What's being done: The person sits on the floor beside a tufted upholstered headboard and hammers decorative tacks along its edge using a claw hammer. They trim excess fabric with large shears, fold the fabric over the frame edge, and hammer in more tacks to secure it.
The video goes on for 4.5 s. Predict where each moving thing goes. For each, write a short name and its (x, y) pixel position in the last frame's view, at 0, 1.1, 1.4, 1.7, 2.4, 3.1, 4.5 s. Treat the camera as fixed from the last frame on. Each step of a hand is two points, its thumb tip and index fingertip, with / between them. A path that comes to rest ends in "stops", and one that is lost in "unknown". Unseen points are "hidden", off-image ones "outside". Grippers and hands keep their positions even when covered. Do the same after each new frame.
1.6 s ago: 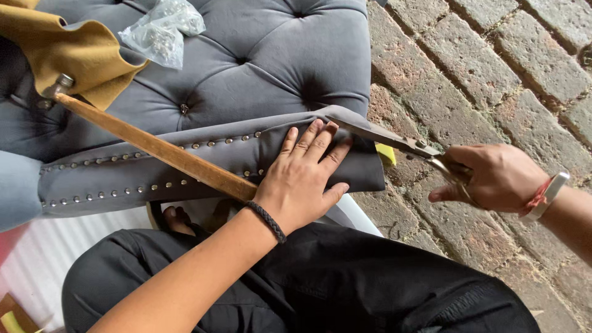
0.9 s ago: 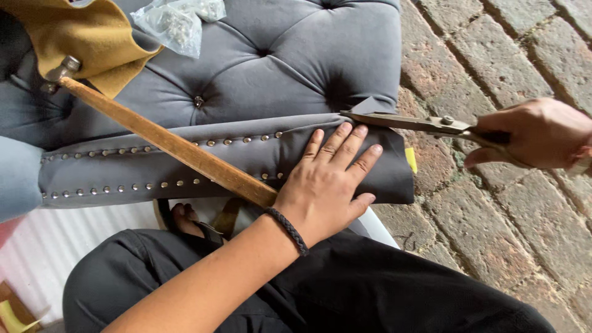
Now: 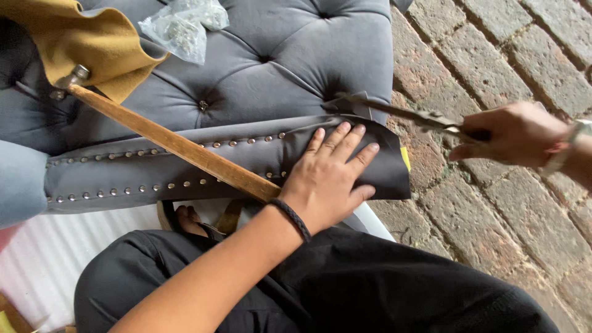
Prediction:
large metal shears: (433, 121) (355, 234) (354, 226) (363, 215) (376, 229) (386, 238) (411, 226)
grey upholstery fabric piece: (387, 169) (402, 159) (409, 156) (408, 153) (409, 152) (406, 149) (406, 148)
left hand: (371, 190)/(373, 146) (376, 170)/(400, 152) (390, 169)/(412, 155) (388, 171)/(409, 156) (394, 174)/(415, 166) (392, 175)/(415, 165) (386, 173)/(410, 161)
right hand: (451, 159)/(467, 145) (315, 243)/(311, 251) (304, 235)/(311, 247) (317, 224)/(329, 234) (331, 237)/(330, 256) (348, 250)/(349, 275) (378, 241)/(374, 257)

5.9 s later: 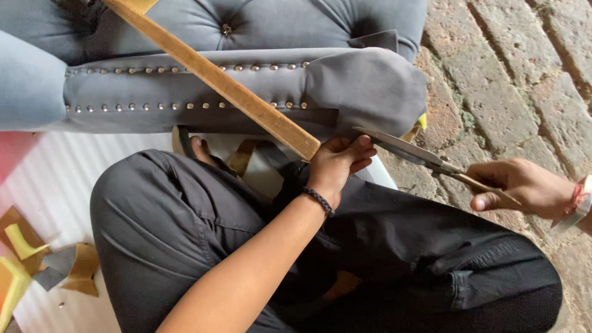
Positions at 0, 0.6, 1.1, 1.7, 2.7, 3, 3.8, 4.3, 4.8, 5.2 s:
large metal shears: (438, 166) (419, 163) (412, 160) (454, 177) (517, 240) stops
grey upholstery fabric piece: (370, 91) (373, 86) (372, 87) (369, 89) (369, 89) (369, 89) (369, 89) (369, 89) (380, 116) (402, 143)
left hand: (366, 140)/(364, 143) (372, 142)/(370, 148) (371, 144)/(367, 149) (363, 164)/(355, 161) (295, 185)/(309, 164) (220, 159)/(228, 145) (427, 228)/(433, 229) (362, 188)/(371, 183) (385, 102)/(395, 76) (410, 126)/(418, 108)
right hand: (465, 207)/(481, 196) (442, 207)/(463, 199) (444, 206)/(475, 201) (466, 212)/(489, 206) (413, 259)/(418, 258) (403, 248)/(415, 246) (448, 212)/(445, 204) (485, 127)/(488, 104) (478, 151)/(479, 139) (444, 173)/(443, 168)

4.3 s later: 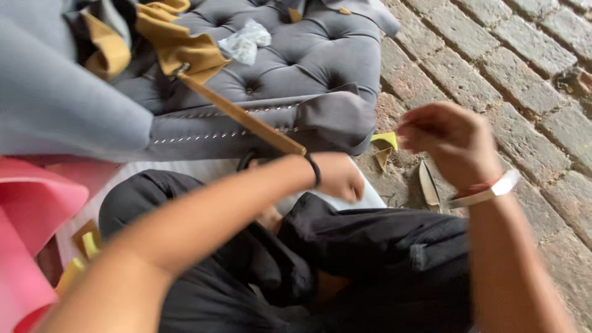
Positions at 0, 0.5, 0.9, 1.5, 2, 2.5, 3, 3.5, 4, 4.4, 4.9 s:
grey upholstery fabric piece: (338, 118) (358, 143) (377, 161) (362, 155) (361, 159) (363, 148) (352, 154) (350, 159) (351, 157) (351, 160) (356, 165)
left hand: (350, 198)/(358, 196) (363, 135)/(369, 117) (385, 151)/(389, 137) (364, 148)/(372, 139) (364, 147)/(370, 141) (377, 137)/(383, 116) (353, 152)/(371, 142) (361, 148)/(367, 144) (362, 149)/(378, 144) (368, 147)/(370, 142) (376, 147)/(377, 132)
right hand: (410, 134)/(408, 119) (424, 158)/(425, 150) (408, 179)/(410, 177) (413, 156)/(421, 158) (429, 140)/(432, 141) (380, 151)/(398, 148) (370, 151)/(386, 155) (362, 156)/(369, 158) (369, 155)/(373, 157) (371, 153)/(373, 160) (373, 159)/(385, 165)

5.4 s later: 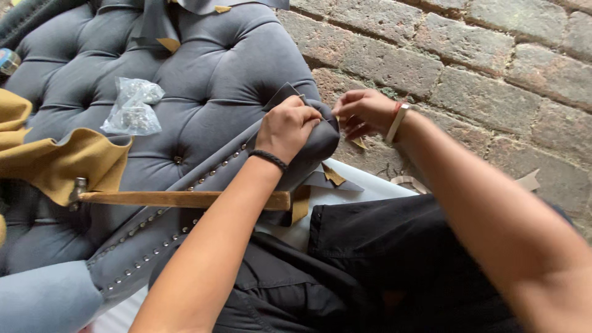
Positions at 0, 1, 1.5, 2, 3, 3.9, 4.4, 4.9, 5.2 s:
small metal tack: hidden hidden hidden (332, 105) (325, 106) (325, 114) (326, 118) hidden hidden
left hand: (319, 119)/(319, 116) (320, 122)/(317, 112) (327, 116)/(323, 107) (330, 109)/(325, 102) (325, 111)/(326, 104) (326, 118)/(324, 110) (321, 122)/(320, 112) (326, 115)/(325, 109) (323, 115)/(324, 108)
right hand: (337, 112)/(337, 113) (364, 99)/(365, 99) (356, 86)/(355, 84) (333, 101)/(336, 108) (325, 103)/(335, 109) (349, 94)/(353, 98) (331, 120)/(339, 126) (296, 196)/(289, 178) (261, 208)/(260, 199)

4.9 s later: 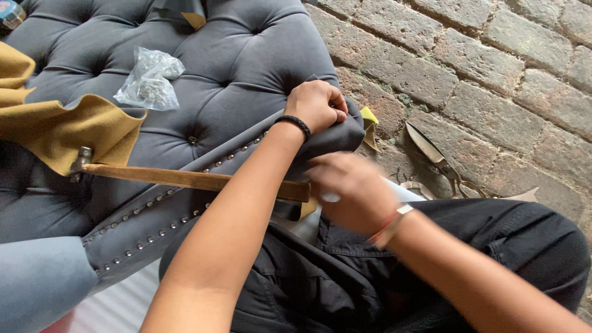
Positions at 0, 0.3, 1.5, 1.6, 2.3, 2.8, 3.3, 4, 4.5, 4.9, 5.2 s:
wooden-handled hammer: (189, 179) (187, 184) (453, 148) (463, 111) (423, 122) (425, 120) (423, 118) (424, 122) (420, 111) (420, 114) (417, 96)
grey upholstery fabric piece: (338, 135) (339, 136) (337, 127) (336, 128) (324, 130) (324, 129) (323, 127) (323, 131) (325, 130) stops
left hand: (343, 117)/(343, 111) (341, 117)/(341, 110) (341, 109)/(341, 102) (341, 109)/(339, 101) (325, 112)/(320, 104) (326, 111)/(322, 103) (326, 112)/(321, 103) (323, 119)/(316, 84) (323, 121)/(314, 85) (325, 123)/(314, 88) (320, 120)/(312, 93)
right hand: (315, 193)/(311, 175) (271, 203)/(271, 194) (521, 227)/(512, 197) (523, 184)/(527, 164) (448, 147)/(461, 148) (451, 143)/(470, 147) (449, 145)/(466, 152) (451, 148)/(458, 156) (452, 143)/(463, 152) (454, 145)/(469, 161) (445, 127)/(454, 143)

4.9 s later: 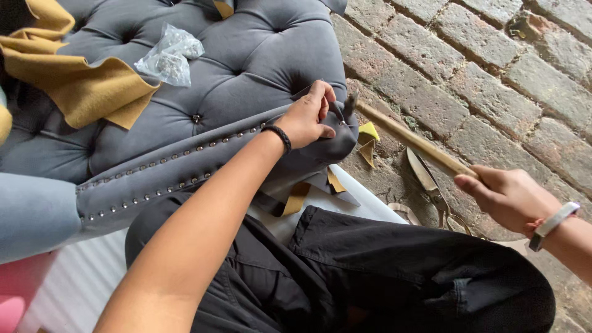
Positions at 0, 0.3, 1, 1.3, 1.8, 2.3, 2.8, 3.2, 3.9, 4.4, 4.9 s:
wooden-handled hammer: (421, 146) (421, 128) (333, 77) stops
left hand: (334, 136)/(329, 100) (329, 133)/(326, 105) (322, 125)/(321, 109) (316, 122)/(317, 115) (315, 123)/(307, 115) (311, 119)/(309, 113) (314, 127)/(307, 113) (315, 128)/(313, 117) (322, 125)/(320, 112) (332, 124)/(327, 116) (295, 128)/(293, 116)
right hand: (457, 185)/(470, 204) (452, 165)/(459, 182) (346, 121)/(349, 105) (341, 129)/(344, 118) (333, 123)/(338, 107) (330, 121)/(336, 110) (329, 129)/(333, 113) (332, 130)/(331, 113) (332, 115)/(332, 107) (343, 133)/(347, 122) (333, 122)/(339, 116)

